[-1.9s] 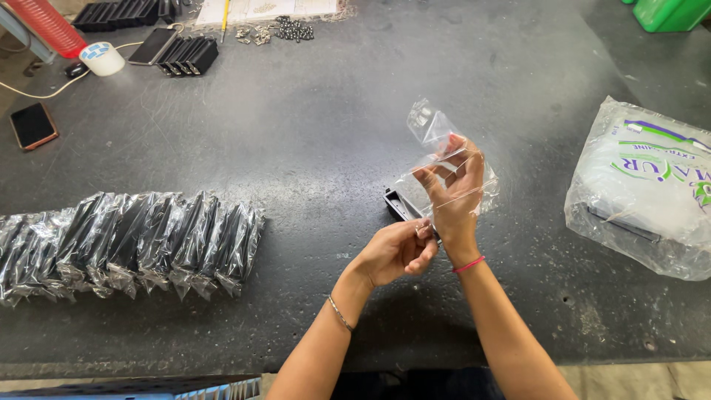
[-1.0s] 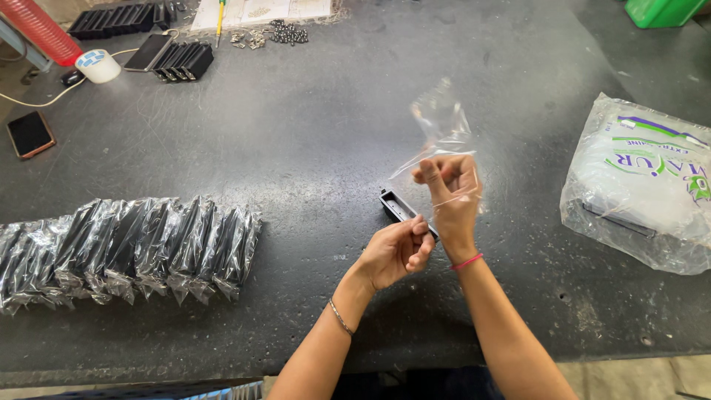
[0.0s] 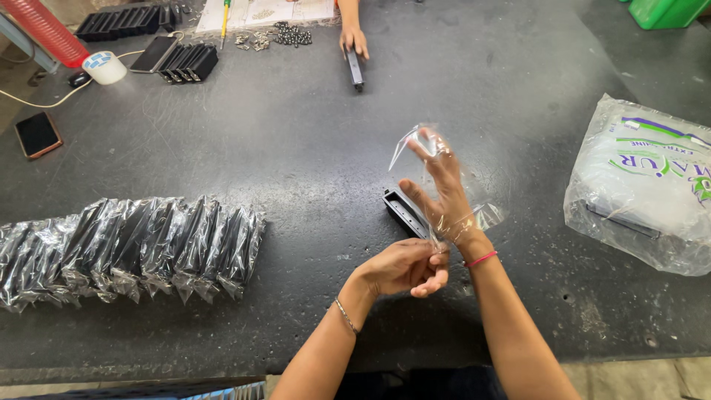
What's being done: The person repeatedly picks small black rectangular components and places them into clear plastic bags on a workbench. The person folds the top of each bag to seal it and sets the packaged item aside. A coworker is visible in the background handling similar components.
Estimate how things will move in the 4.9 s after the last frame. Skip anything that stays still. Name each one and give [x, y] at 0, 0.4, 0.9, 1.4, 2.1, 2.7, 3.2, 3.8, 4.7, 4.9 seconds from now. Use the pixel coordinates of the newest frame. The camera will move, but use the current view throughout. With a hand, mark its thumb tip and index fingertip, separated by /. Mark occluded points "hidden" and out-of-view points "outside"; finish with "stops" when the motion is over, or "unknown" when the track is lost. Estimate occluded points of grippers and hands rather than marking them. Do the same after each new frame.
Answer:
clear plastic bag: [444, 183] [452, 188] [391, 197] [333, 194] [334, 201] [330, 199] [359, 202] [344, 206] [326, 200] [331, 202]
black rectangular component: [410, 216] [410, 216] [410, 216] [410, 216] [382, 218] [417, 222] [411, 235] [417, 210] [384, 193] [376, 197]
left hand: [439, 242]/[430, 262] [444, 251]/[439, 269] [350, 196]/[355, 189] [295, 188]/[288, 188] [364, 207]/[361, 173] [349, 209]/[351, 186] [374, 201]/[372, 192] [381, 222]/[374, 194] [367, 203]/[362, 191] [368, 199]/[366, 191]
right hand: [403, 184]/[411, 147] [403, 181]/[420, 157] [365, 237]/[371, 178] [357, 246]/[357, 184] [377, 226]/[371, 189] [414, 219]/[409, 213] [408, 224]/[406, 232] [419, 202]/[412, 206] [408, 188]/[392, 194] [398, 196]/[387, 198]

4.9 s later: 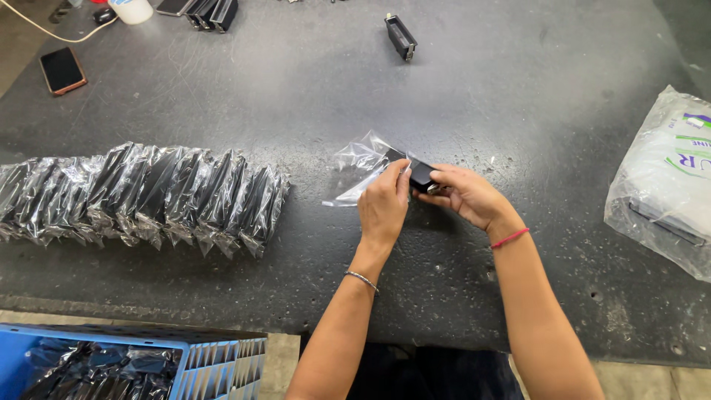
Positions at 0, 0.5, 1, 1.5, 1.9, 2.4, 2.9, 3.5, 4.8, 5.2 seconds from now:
clear plastic bag: [367, 169] [384, 167] [390, 168] [388, 175] [391, 176] [395, 177] [397, 191] [423, 227] stops
black rectangular component: [411, 170] [404, 161] [391, 168] [392, 172] [390, 175] [388, 178] [389, 194] [414, 235] stops
left hand: [407, 170]/[404, 162] [424, 171]/[422, 161] [435, 177]/[434, 165] [443, 184]/[442, 173] [445, 185]/[446, 170] [362, 152]/[367, 144] [389, 172]/[371, 149] [425, 200]/[398, 180] [427, 198]/[401, 185] [420, 201]/[407, 201]
right hand: [437, 171]/[423, 172] [433, 169]/[419, 168] [414, 190]/[413, 180] [422, 191]/[419, 185] [429, 201]/[426, 198] [404, 212]/[404, 190] [411, 207]/[408, 203] [464, 199]/[461, 202] [457, 156]/[455, 139] [476, 150]/[471, 146]

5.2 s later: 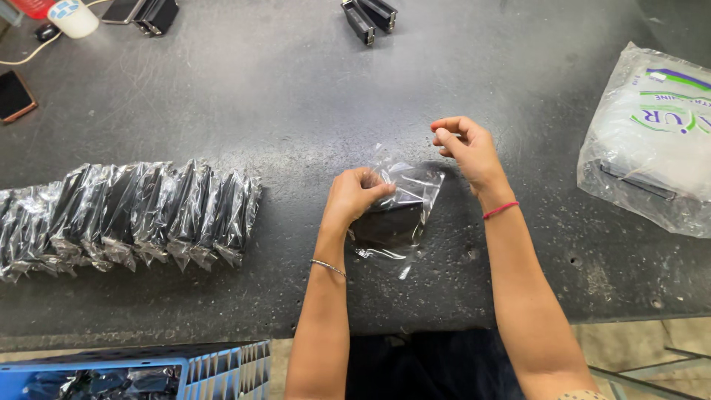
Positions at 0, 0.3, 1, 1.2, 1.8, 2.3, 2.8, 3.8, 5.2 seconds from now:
clear plastic bag: [397, 213] [380, 199] [360, 169] [377, 156] [363, 194] [364, 200] [380, 183] [379, 173] [390, 173]
black rectangular component: [388, 223] [380, 205] [376, 180] [387, 165] [369, 198] [364, 204] [377, 189] [373, 177] [385, 177]
left hand: [391, 189]/[379, 191] [360, 166]/[355, 172] [309, 145]/[299, 145] [359, 164]/[338, 145] [339, 156]/[334, 158] [357, 157]/[346, 161] [370, 169]/[368, 155] [382, 167]/[366, 144] [390, 171]/[380, 153]
right hand: [440, 131]/[436, 128] [415, 151]/[410, 148] [393, 162]/[387, 157] [406, 149]/[399, 146] [380, 183]/[371, 174] [376, 187]/[368, 179] [391, 174]/[381, 164] [397, 170]/[390, 147] [403, 159]/[391, 152]

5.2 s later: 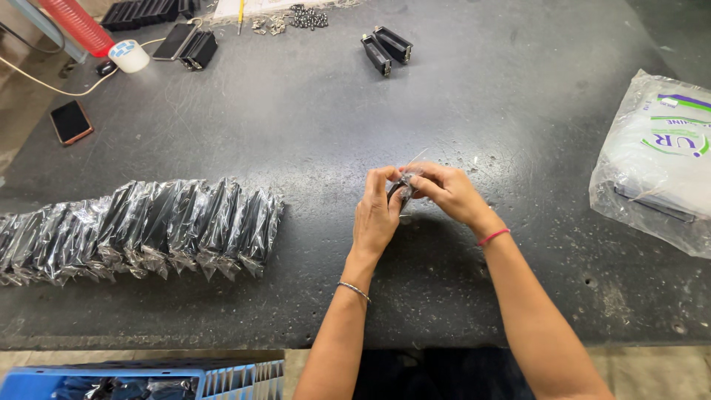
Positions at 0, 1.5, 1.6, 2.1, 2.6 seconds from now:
black rectangular component: [398, 194] [410, 192] stops
left hand: [403, 189]/[393, 173] [404, 192]/[419, 169] [405, 192]/[418, 169] [404, 193]/[409, 170] [409, 193]/[414, 185]
right hand: [414, 178]/[403, 172] [427, 164]/[411, 178] [424, 171]/[410, 179] stops

